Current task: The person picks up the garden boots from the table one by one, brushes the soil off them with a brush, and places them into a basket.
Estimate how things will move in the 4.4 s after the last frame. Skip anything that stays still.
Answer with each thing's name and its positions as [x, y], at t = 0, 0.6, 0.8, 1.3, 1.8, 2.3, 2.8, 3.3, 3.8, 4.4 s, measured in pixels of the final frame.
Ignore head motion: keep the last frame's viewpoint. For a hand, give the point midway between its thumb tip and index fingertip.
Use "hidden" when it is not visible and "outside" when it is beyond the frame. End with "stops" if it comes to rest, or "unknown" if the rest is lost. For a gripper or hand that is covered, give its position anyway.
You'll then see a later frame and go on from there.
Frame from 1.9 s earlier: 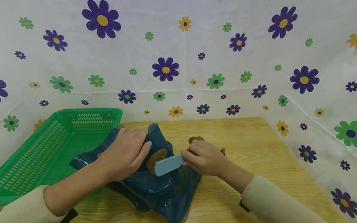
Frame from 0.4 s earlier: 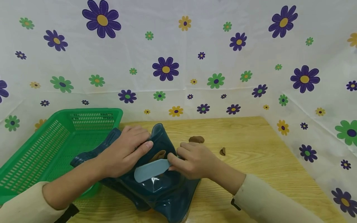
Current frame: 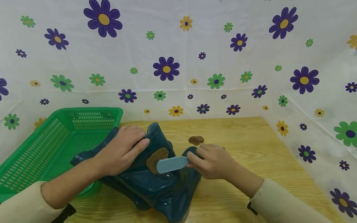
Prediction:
light blue scrub brush: [177, 164] [158, 166] [158, 164] [178, 162] [167, 167] [174, 161] [173, 165] [173, 160] [170, 165] [183, 161]
right hand: [182, 159] [167, 160] [166, 159] [183, 159] [172, 160] [180, 160] [177, 161] [179, 160] [176, 162] [186, 160]

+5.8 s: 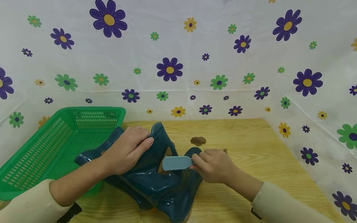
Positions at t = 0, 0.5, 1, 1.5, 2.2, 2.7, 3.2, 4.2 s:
light blue scrub brush: [182, 163] [170, 163] [182, 163] [171, 161] [195, 161] [174, 164] [192, 162] [191, 166]
brown clay soil patch: [165, 160] [166, 158] [168, 159] [166, 160] [176, 163] [171, 161] [177, 166] [184, 160]
left hand: [144, 143] [148, 142] [146, 141] [149, 142] [150, 142] [155, 143] stops
right hand: [187, 161] [176, 159] [186, 159] [177, 158] [197, 159] [178, 159] [193, 159] [194, 162]

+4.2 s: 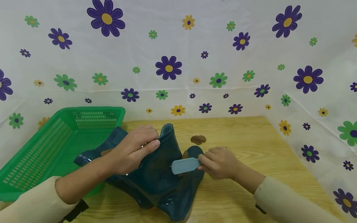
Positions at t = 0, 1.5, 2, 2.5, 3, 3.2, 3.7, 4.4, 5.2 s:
light blue scrub brush: [190, 165] [236, 201] [249, 150] [252, 141] [246, 141] [244, 141] [233, 142] [203, 158] [183, 173]
dark teal rubber boot: [168, 178] [169, 176] [169, 175] [178, 178] [194, 184] [194, 182] [189, 185] [181, 187] [180, 187]
brown clay soil patch: [184, 159] [234, 187] [241, 163] stops
left hand: [151, 144] [153, 142] [161, 141] [181, 146] [199, 149] [201, 145] [172, 161] [149, 189] [148, 191]
right hand: [194, 161] [236, 191] [248, 155] [250, 148] [244, 147] [242, 146] [231, 147] [205, 161] [188, 173]

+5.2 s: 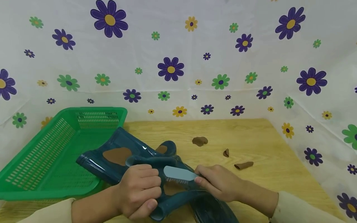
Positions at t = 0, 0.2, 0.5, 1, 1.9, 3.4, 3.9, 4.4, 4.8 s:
light blue scrub brush: [185, 175] [182, 177] [178, 184] [183, 184] [180, 184] [188, 182] [185, 187] [183, 183] [185, 191]
brown clay soil patch: [174, 188] [172, 190] [172, 194] [169, 196] [172, 194] [172, 192] [174, 195] stops
left hand: [150, 193] [148, 198] [146, 203] [146, 207] [148, 204] [149, 201] [152, 204] stops
right hand: [190, 175] [187, 176] [184, 180] [189, 177] [185, 178] [192, 179] [193, 183] [188, 180] [193, 184]

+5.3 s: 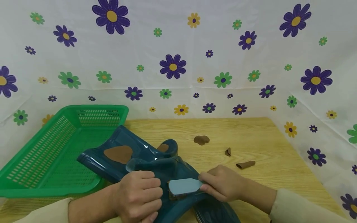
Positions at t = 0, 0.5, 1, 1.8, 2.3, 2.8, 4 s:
light blue scrub brush: [190, 186] [187, 188] [188, 186] [198, 184] [178, 188] [203, 184] [193, 186]
right hand: [194, 181] [195, 181] [194, 181] [203, 180] [185, 181] [207, 179] [198, 182]

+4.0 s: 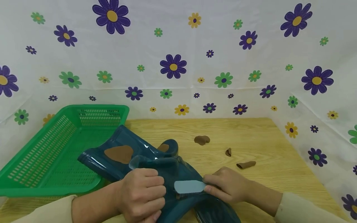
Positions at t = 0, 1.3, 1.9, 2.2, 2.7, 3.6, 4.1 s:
light blue scrub brush: [194, 186] [177, 188] [225, 156] [231, 143] [224, 141] [238, 147] [248, 144]
brown clay soil patch: [181, 194] [172, 180] [245, 206] hidden hidden hidden hidden
right hand: [199, 183] [184, 182] [228, 157] [230, 149] [224, 146] [237, 152] [245, 148]

